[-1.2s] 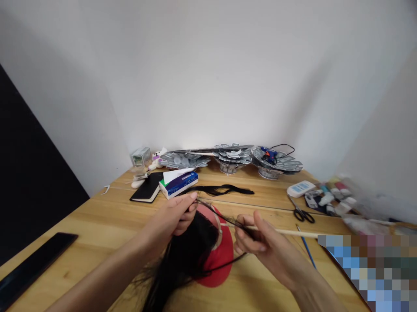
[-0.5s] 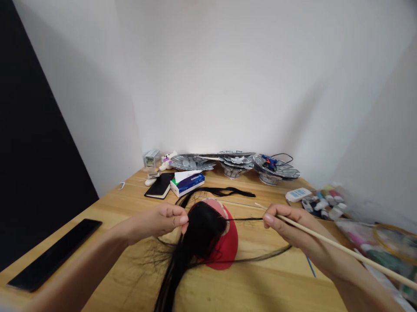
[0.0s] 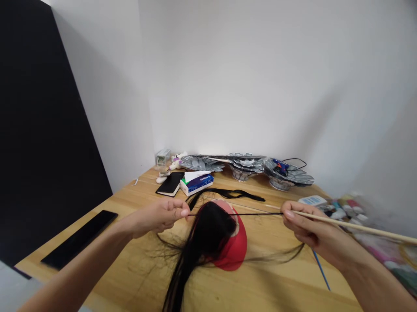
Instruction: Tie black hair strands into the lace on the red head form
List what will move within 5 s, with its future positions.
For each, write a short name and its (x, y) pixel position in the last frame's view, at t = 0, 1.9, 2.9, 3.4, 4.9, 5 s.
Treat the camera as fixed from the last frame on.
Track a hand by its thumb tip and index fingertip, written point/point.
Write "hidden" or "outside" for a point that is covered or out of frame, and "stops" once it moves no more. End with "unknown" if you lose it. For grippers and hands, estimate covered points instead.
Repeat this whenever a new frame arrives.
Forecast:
long wooden stick hook: (352, 226) (340, 205) (297, 192) (286, 182) (292, 215) (290, 214)
thin black hair strand: (251, 214) (282, 185) (257, 179) (260, 164) (228, 178) (235, 182)
left hand: (193, 209)/(183, 221) (216, 158)/(217, 168) (259, 168)/(253, 180) unknown
right hand: (282, 208)/(289, 222) (278, 182)/(288, 190) (258, 177)/(261, 186) (268, 171)/(249, 166) (266, 191)/(269, 202) (263, 191)/(266, 202)

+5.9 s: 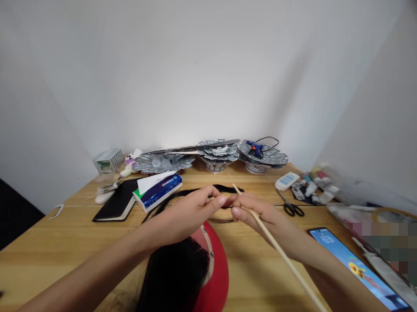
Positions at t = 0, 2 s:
long wooden stick hook: (277, 247) (292, 276)
left hand: (227, 195)/(218, 209) (180, 249)/(201, 254)
right hand: (227, 206)/(233, 223) (252, 245)/(227, 245)

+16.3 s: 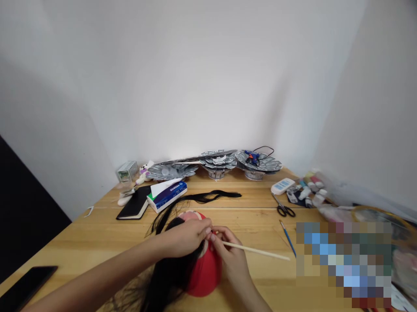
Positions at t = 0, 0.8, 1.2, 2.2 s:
long wooden stick hook: (253, 250) (254, 262) (251, 262) (236, 243)
left hand: (214, 242)/(211, 237) (208, 232)/(214, 233) (202, 233)/(206, 249) (200, 228)/(208, 234)
right hand: (211, 234)/(208, 232) (210, 235)/(210, 241) (210, 235)/(211, 242) (215, 230)/(217, 244)

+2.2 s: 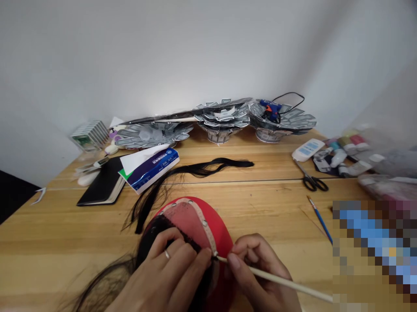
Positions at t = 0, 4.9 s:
long wooden stick hook: (277, 279) (265, 300)
right hand: (231, 252)/(230, 261) (233, 269)/(235, 279)

